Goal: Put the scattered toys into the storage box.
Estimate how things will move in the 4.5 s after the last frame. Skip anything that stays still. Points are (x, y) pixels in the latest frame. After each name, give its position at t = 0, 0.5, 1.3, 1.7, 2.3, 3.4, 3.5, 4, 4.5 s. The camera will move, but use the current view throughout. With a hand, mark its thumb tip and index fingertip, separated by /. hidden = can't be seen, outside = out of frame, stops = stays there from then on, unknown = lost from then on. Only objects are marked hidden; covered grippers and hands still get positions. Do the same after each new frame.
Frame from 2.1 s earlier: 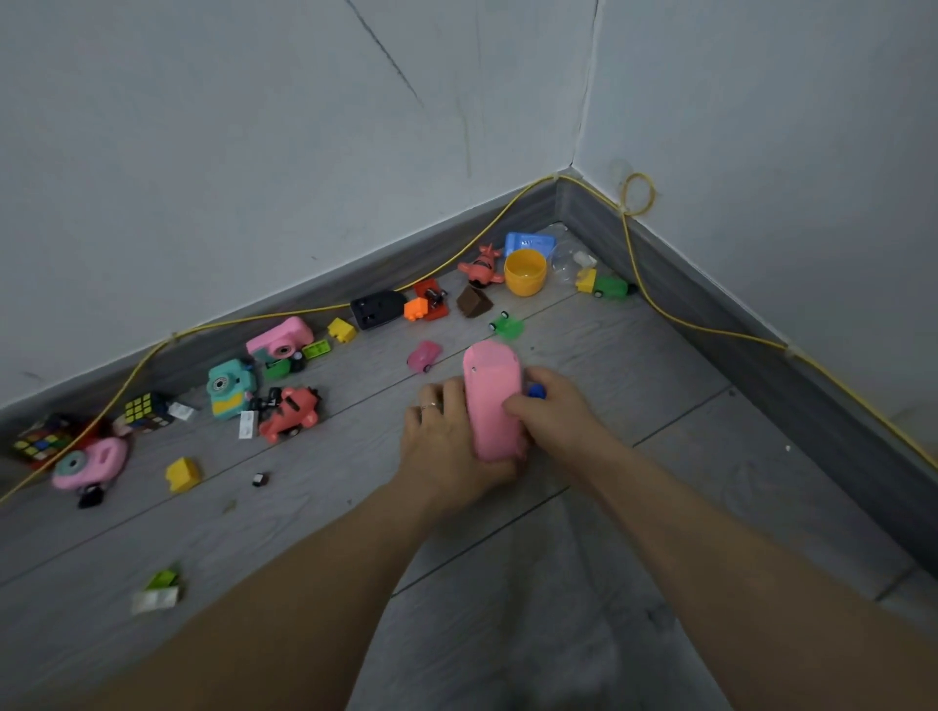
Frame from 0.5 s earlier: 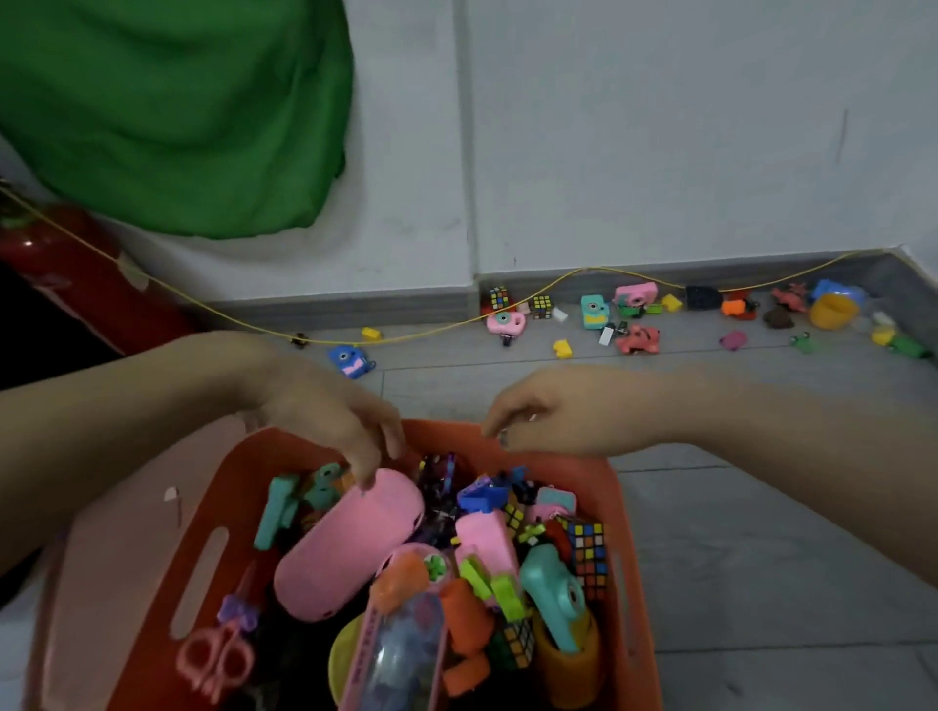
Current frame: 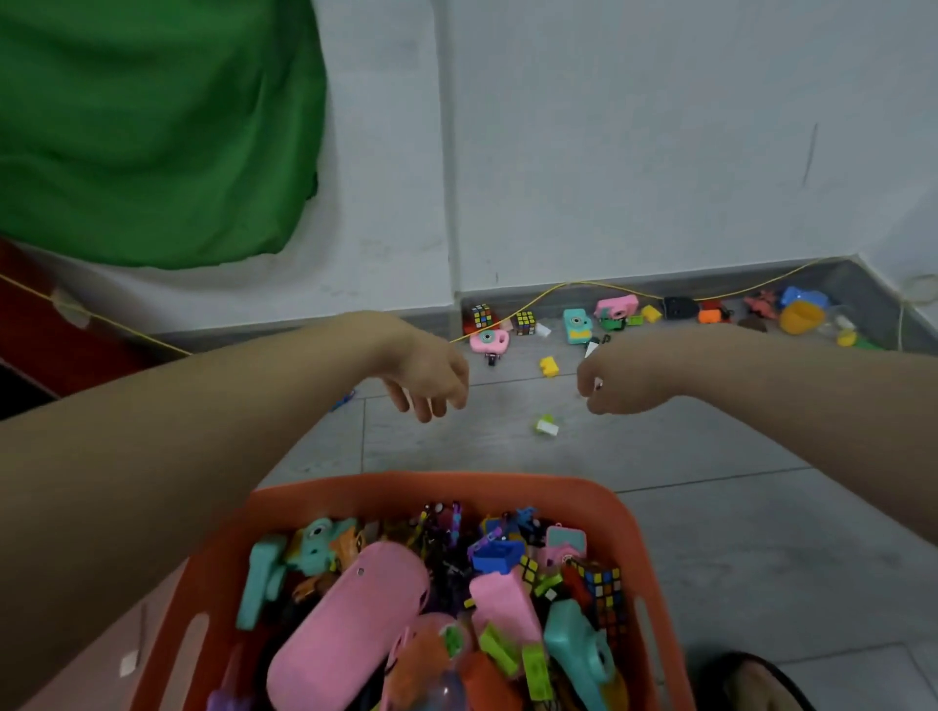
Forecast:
green and white brick: (547, 425) (547, 425) (474, 420) hidden hidden hidden hidden hidden hidden
blue toy camera: (328, 389) (328, 389) (328, 389) (328, 389) (328, 389) (286, 378) (292, 377) (359, 394) (303, 399)
long yellow brick: (349, 358) (349, 358) (349, 358) (349, 358) (349, 358) (361, 365) (367, 375) hidden hidden
left hand: (462, 399)/(461, 405) (407, 445)/(386, 447) (338, 500)/(283, 503) (316, 516)/(297, 530) (299, 475)/(295, 493) (309, 382)/(269, 373) (312, 382)/(276, 377) (381, 403)/(346, 388) (328, 405)/(267, 365)
right hand: (588, 399)/(586, 391) (525, 433)/(525, 400) (461, 410)/(458, 406) (397, 420)/(397, 416) (342, 457)/(337, 451) (367, 381)/(365, 377) (364, 385)/(374, 377) (447, 369)/(455, 380) (456, 379)/(459, 389)

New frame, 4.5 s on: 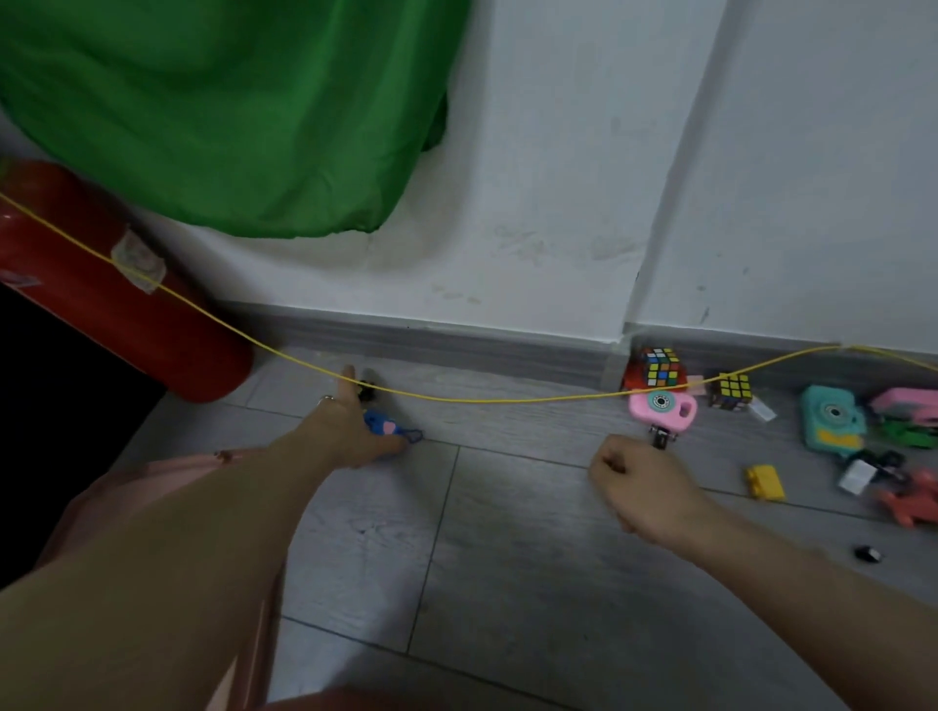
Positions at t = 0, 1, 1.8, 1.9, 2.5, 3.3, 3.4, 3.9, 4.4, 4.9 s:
blue toy camera: (383, 425) (666, 536) (723, 504) (720, 501) (750, 528) (746, 532) (756, 524) hidden hidden hidden
square yellow brick: (765, 482) (751, 481) (796, 514) (802, 519) (836, 545) (834, 525) (835, 503) (607, 685) outside outside
coral toy airplane: (913, 500) (913, 500) (899, 500) (884, 502) (819, 527) (815, 517) (815, 497) outside outside hidden
left hand: (410, 441)/(352, 366) (683, 571)/(636, 488) (735, 547)/(692, 430) (730, 547)/(692, 411) (754, 569)/(713, 486) (757, 577)/(707, 504) (769, 571)/(712, 500) unknown
right hand: (597, 463)/(601, 482) (748, 485)/(759, 470) (936, 483)/outside (909, 488)/(910, 475) (827, 546)/(829, 492) (832, 542)/(834, 504) (828, 532)/(827, 487) unknown

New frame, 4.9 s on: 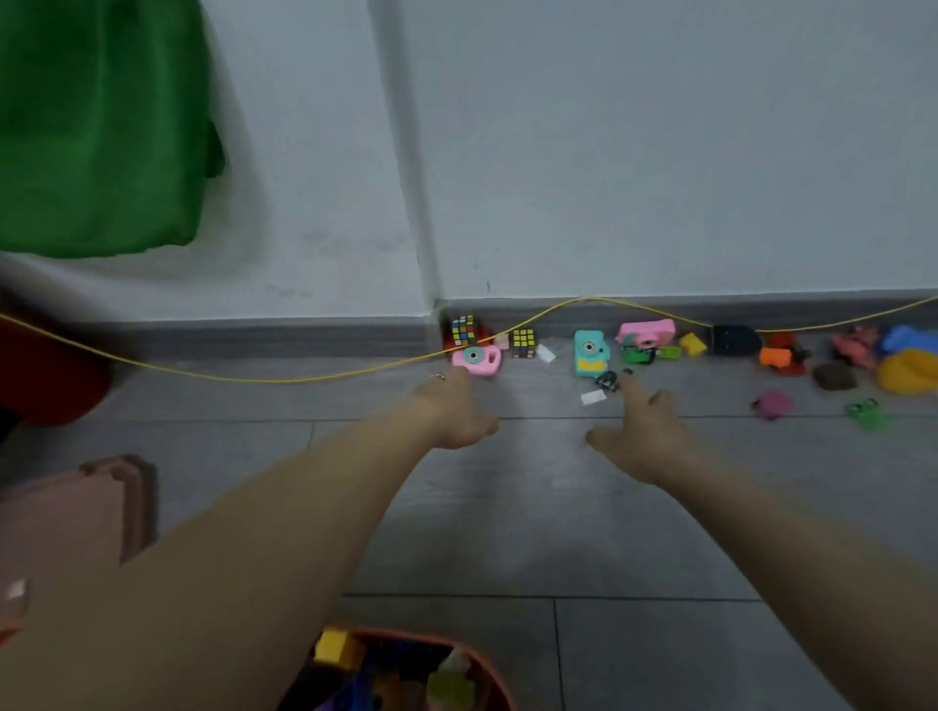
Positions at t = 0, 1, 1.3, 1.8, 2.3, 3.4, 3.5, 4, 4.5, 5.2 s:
rounded pink toy camera: (476, 359) (501, 365) (507, 367) (517, 383) (511, 421) (459, 458) (454, 461) (444, 465) (441, 462) (408, 451)
small puzzle cube: (463, 330) (533, 366) (530, 369) (538, 375) (548, 396) (521, 415) (521, 414) (511, 418) (510, 421) (493, 386)
small puzzle cube: (523, 342) (523, 342) (523, 342) (536, 339) (546, 373) (517, 382) (514, 382) (505, 397) (508, 402) (506, 362)
teal toy camera: (591, 352) (559, 367) (555, 367) (568, 380) (581, 380) (542, 402) (536, 405) hidden hidden (534, 409)
red brick: hidden hidden (491, 336) (509, 363) (527, 391) (479, 408) (473, 416) (469, 421) (465, 416) (424, 388)
left hand: (497, 418)/(462, 371) (506, 398)/(497, 322) (512, 404)/(506, 332) (524, 404)/(530, 330) (530, 438)/(533, 365) (491, 445)/(482, 387) (487, 458)/(488, 379) (465, 471)/(458, 411) (469, 469)/(458, 406) (442, 449)/(415, 412)
right hand: (586, 433)/(623, 376) (537, 388)/(550, 340) (531, 391)/(546, 326) (550, 394)/(557, 350) (568, 404)/(571, 368) (535, 440)/(516, 361) (530, 452)/(504, 363) (501, 436)/(494, 392) (500, 446)/(488, 402) (475, 398)/(485, 365)

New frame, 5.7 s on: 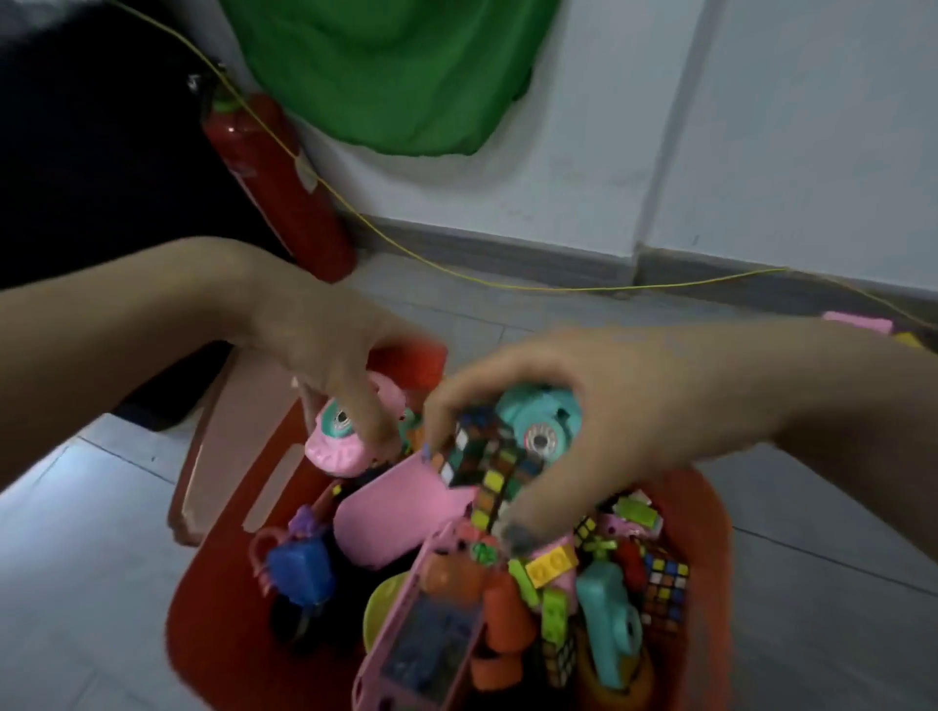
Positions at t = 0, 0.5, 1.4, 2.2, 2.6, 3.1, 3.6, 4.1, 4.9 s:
orange storage box: (454, 579) (454, 579) (454, 579) (454, 579) (454, 579) (466, 504) (481, 422) stops
rounded pink toy camera: (492, 409) (338, 484) stops
teal toy camera: (716, 450) (704, 638) stops
red brick: (519, 367) (374, 445) stops
flat white brick: hidden hidden (701, 371) (661, 381) hidden hidden hidden hidden hidden
pink toy camera: (857, 321) (857, 321) (857, 321) (857, 321) (857, 321) (857, 321) (857, 321) (857, 321) (892, 335)
square yellow brick: (904, 343) (904, 343) (904, 343) (904, 343) (904, 343) (904, 343) (904, 343) (904, 343) (928, 345)

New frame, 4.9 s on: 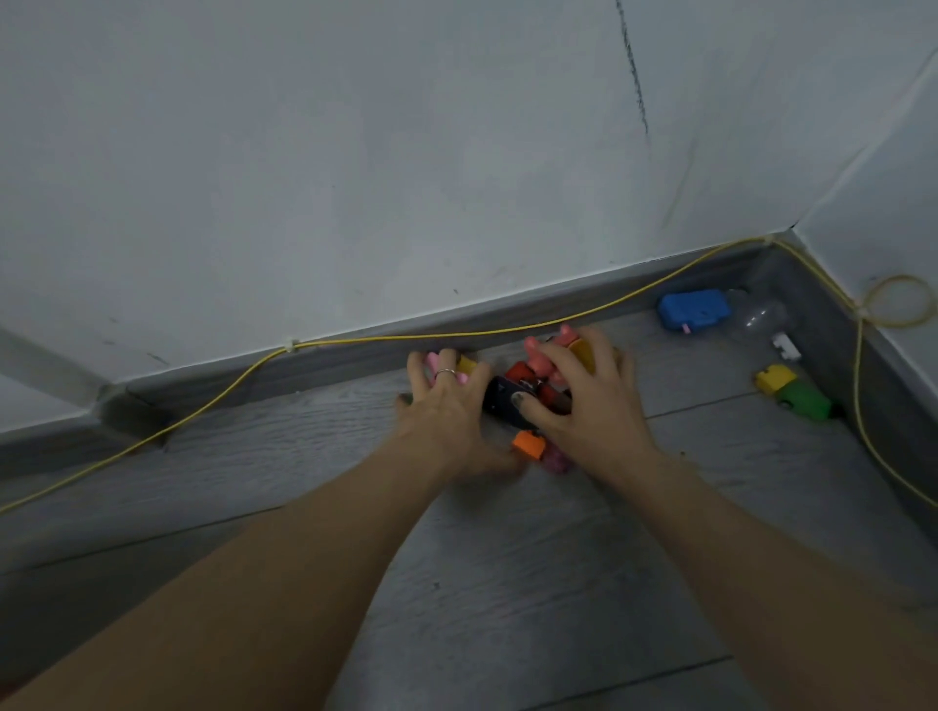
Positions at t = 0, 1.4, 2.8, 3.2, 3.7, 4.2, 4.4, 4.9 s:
pink toy camera: (440, 365) (355, 494) outside outside outside hidden hidden hidden
black toy car: (509, 402) (417, 589) outside outside outside stops
flat red toy piece: (531, 381) (430, 558) outside outside stops
yellow cup: (582, 353) (540, 470) outside outside outside stops
small magenta toy car: (555, 459) (504, 529) outside outside stops
orange brick: (529, 444) (483, 603) stops
square yellow brick: (467, 365) (470, 421) stops
coral toy airplane: (551, 355) (525, 407) stops
left hand: (528, 460)/(492, 378) (397, 622)/(404, 516) outside unknown
right hand: (522, 397)/(534, 343) (487, 547)/(480, 488) unknown

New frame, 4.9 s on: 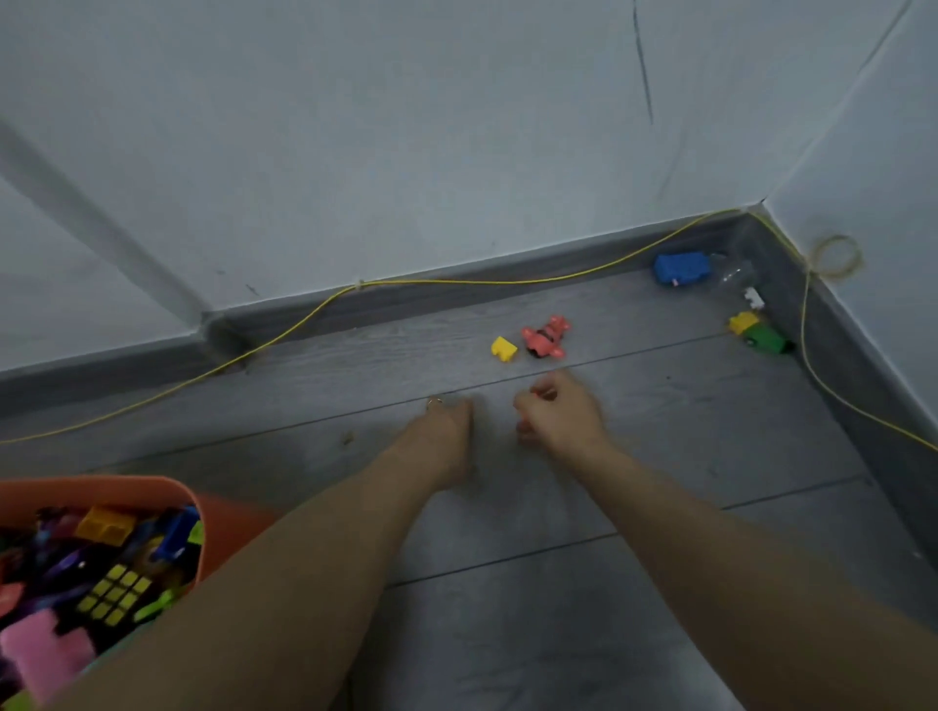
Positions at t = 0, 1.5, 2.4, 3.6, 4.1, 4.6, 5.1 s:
coral toy airplane: (545, 339) (596, 312) (546, 369) outside hidden hidden hidden
blue toy camera: (682, 268) (682, 268) (578, 330) hidden (526, 362) (558, 340) (567, 349)
clear plastic toy: (733, 271) (690, 266) hidden (22, 630) hidden hidden hidden
green and yellow toy truck: (759, 333) (687, 299) hidden (91, 682) hidden hidden hidden
small white toy piece: (753, 298) (753, 298) (753, 298) (753, 298) (753, 298) (753, 298) (744, 250)
left hand: (465, 454)/(460, 421) (614, 325)/(582, 294) (546, 387)/(531, 370) outside (534, 393)/(518, 340) (580, 365)/(575, 346) (582, 370)/(578, 346)
right hand: (516, 398)/(527, 398) (670, 288)/(709, 254) (599, 372)/(596, 319) (45, 501)/(50, 448) (617, 395)/(643, 351) (744, 338)/(776, 337) (701, 282)/(728, 248)

